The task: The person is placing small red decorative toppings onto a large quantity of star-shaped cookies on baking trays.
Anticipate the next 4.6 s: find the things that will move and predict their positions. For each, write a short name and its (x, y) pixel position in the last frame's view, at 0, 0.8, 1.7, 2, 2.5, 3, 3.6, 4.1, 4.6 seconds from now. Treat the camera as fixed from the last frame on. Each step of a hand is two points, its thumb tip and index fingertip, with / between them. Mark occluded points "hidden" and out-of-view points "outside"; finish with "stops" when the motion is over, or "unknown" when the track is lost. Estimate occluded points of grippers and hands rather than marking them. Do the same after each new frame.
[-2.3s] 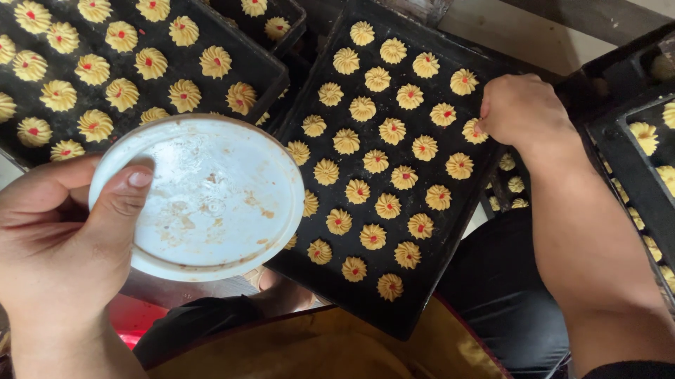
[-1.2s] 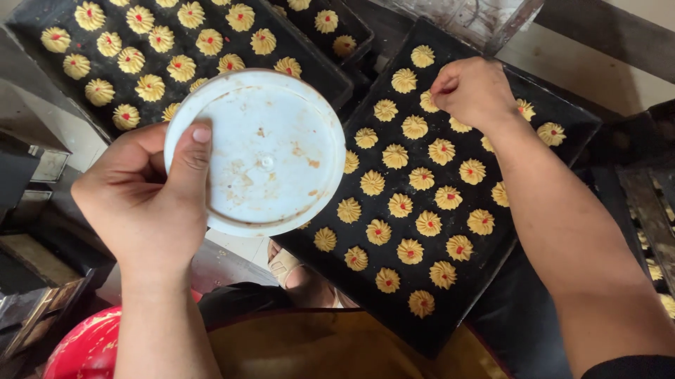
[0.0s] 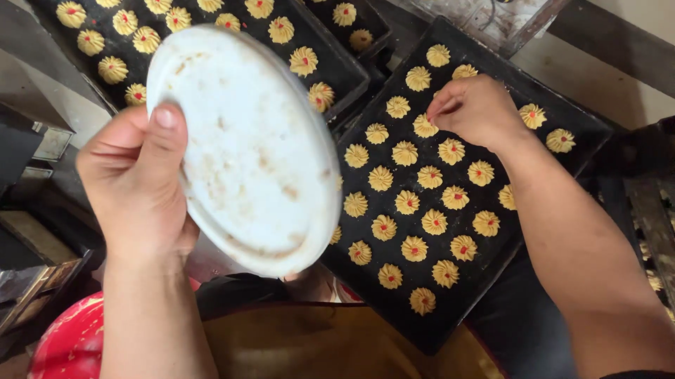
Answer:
round white plastic lid: (244, 152) (268, 132) (259, 137) (254, 136) (263, 126) (260, 130) (262, 141) (253, 145) (271, 147)
handful of small red toppings: (430, 120) (413, 142) (385, 174) (386, 172) (370, 188) (373, 180) (330, 226) hidden hidden
left hand: (178, 111)/(190, 108) (205, 104)/(202, 104) (197, 106)/(191, 106) (192, 108)/(186, 105) (187, 102)/(189, 101) (186, 107)/(188, 106) (191, 114)/(194, 107) (178, 117)/(182, 110) (174, 117)/(189, 130)
right hand: (436, 121)/(431, 114) (410, 151)/(410, 142) (382, 176)/(382, 172) (385, 174)/(389, 168) (365, 193)/(363, 190) (369, 183)/(353, 170) (332, 227)/(339, 227) (369, 182)/(364, 164) (359, 205)/(357, 193)

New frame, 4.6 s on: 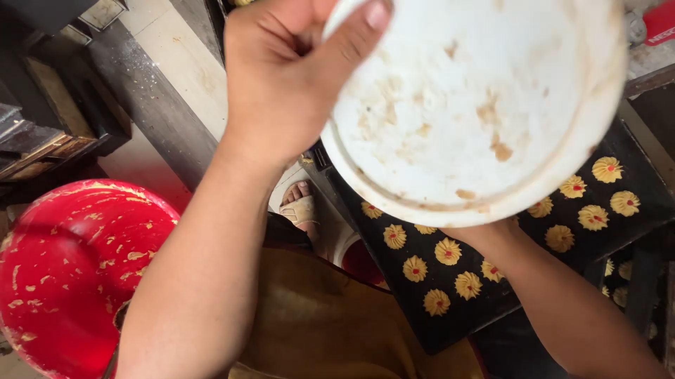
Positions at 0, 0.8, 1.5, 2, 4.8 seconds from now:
round white plastic lid: (469, 89) (406, 74) (406, 55) (404, 41) (415, 80)
left hand: (390, 17)/(385, 39) (365, 14)/(347, 58) outside/(349, 38) (378, 4)/outside (425, 43)/(407, 31)
right hand: (419, 193)/(422, 181) (425, 204)/(433, 193) (433, 191)/(433, 175) (372, 173)/(366, 165) unknown

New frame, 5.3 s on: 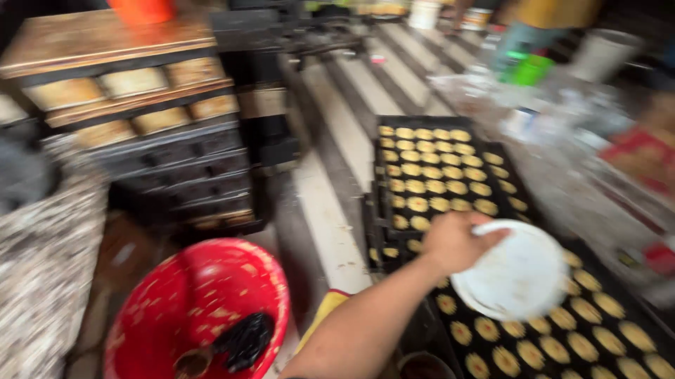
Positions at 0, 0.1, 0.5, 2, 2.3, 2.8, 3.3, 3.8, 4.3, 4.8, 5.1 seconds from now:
round white plastic lid: (509, 270) (509, 281) (507, 284) (472, 266) (477, 273) (475, 275) (476, 276) (477, 272) (466, 271) stops
handful of small red toppings: hidden hidden hidden (494, 345) (504, 342) (506, 339) (503, 339) (529, 342) (522, 343) (522, 343) (544, 335)
left hand: (507, 234)/(491, 229) (511, 246)/(497, 239) (512, 251)/(501, 244) (450, 234)/(441, 243) (457, 241)/(446, 249) (457, 244)/(446, 251) (458, 245)/(448, 253) (451, 232)/(446, 244) (447, 237)/(440, 243) stops

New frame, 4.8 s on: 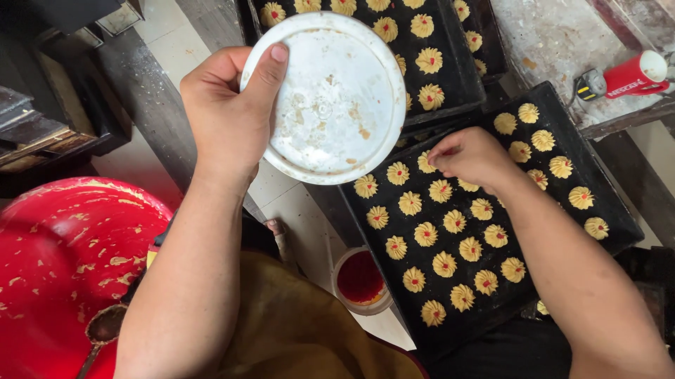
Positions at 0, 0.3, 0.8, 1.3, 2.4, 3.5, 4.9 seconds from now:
round white plastic lid: (323, 98) (323, 99) (324, 101) (327, 100) (331, 102) (344, 111) (351, 117)
handful of small red toppings: (433, 160) (456, 146) (467, 147) (457, 148) (495, 134) (525, 121) hidden
left hand: (278, 50)/(279, 65) (279, 51)/(280, 65) (282, 53)/(281, 68) (286, 54)/(284, 67) (294, 53)/(289, 67) (307, 61)/(303, 70) (317, 65)/(313, 70)
right hand: (434, 163)/(431, 161) (441, 157)/(444, 151) (473, 143)/(468, 142) (458, 153)/(458, 147) (498, 133)/(498, 129) (517, 126)/(523, 119) (551, 113)/(554, 110)

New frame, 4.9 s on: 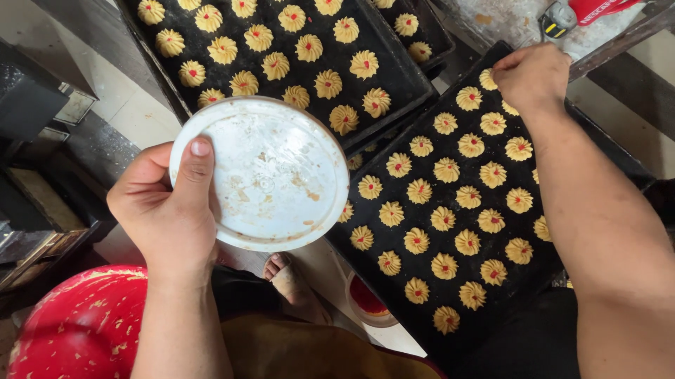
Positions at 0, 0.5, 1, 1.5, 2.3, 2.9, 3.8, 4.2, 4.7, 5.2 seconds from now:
round white plastic lid: (259, 174) (259, 175) (212, 204) (267, 199) (269, 299) (263, 304) (273, 290) (159, 300) (178, 253) (294, 235)
left hand: (200, 143)/(202, 146) (195, 141)/(202, 144) (183, 157)/(202, 156) (184, 160)/(209, 186) (171, 193)/(225, 227) (204, 187)/(238, 230) (215, 170)/(247, 214) (189, 143)/(220, 202) (197, 145)/(235, 175) (206, 148)/(238, 190)
right hand: (497, 68)/(499, 65) (533, 98)/(530, 92) (539, 97)/(545, 95) (473, 324)/(445, 325) (369, 271)/(369, 267) outside (423, 309)/(436, 268) (405, 284)/(409, 248) (363, 263)/(364, 229) (379, 235)/(378, 203)

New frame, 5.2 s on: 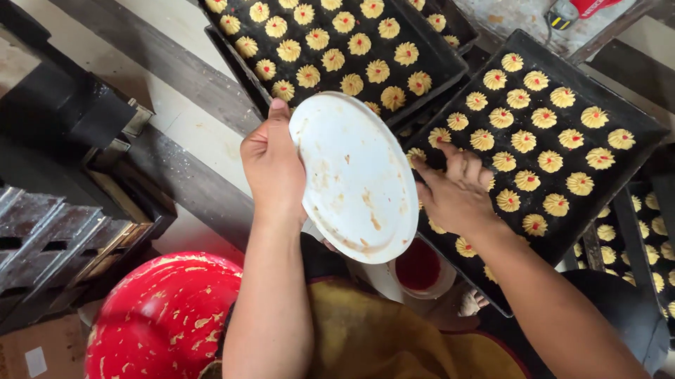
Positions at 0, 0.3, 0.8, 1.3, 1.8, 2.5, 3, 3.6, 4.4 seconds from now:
round white plastic lid: (353, 177) (348, 171) (351, 174) (342, 172) (319, 175) (265, 198) (298, 203) (305, 199) (316, 189)
left hand: (275, 103)/(302, 139) (271, 100)/(305, 126) (277, 96)/(311, 119) (287, 90)/(316, 109) (275, 97)/(301, 111) (253, 106)/(281, 138) (259, 112)/(278, 149) (258, 110)/(283, 129) (236, 111)/(275, 130)
right hand: (419, 190)/(416, 161) (468, 221)/(415, 206) (474, 241)/(428, 230) (466, 248)/(465, 192) (517, 254)/(519, 183) (529, 230)/(587, 161) (510, 212)/(532, 155) (491, 208)/(470, 167) (436, 152)/(455, 117)

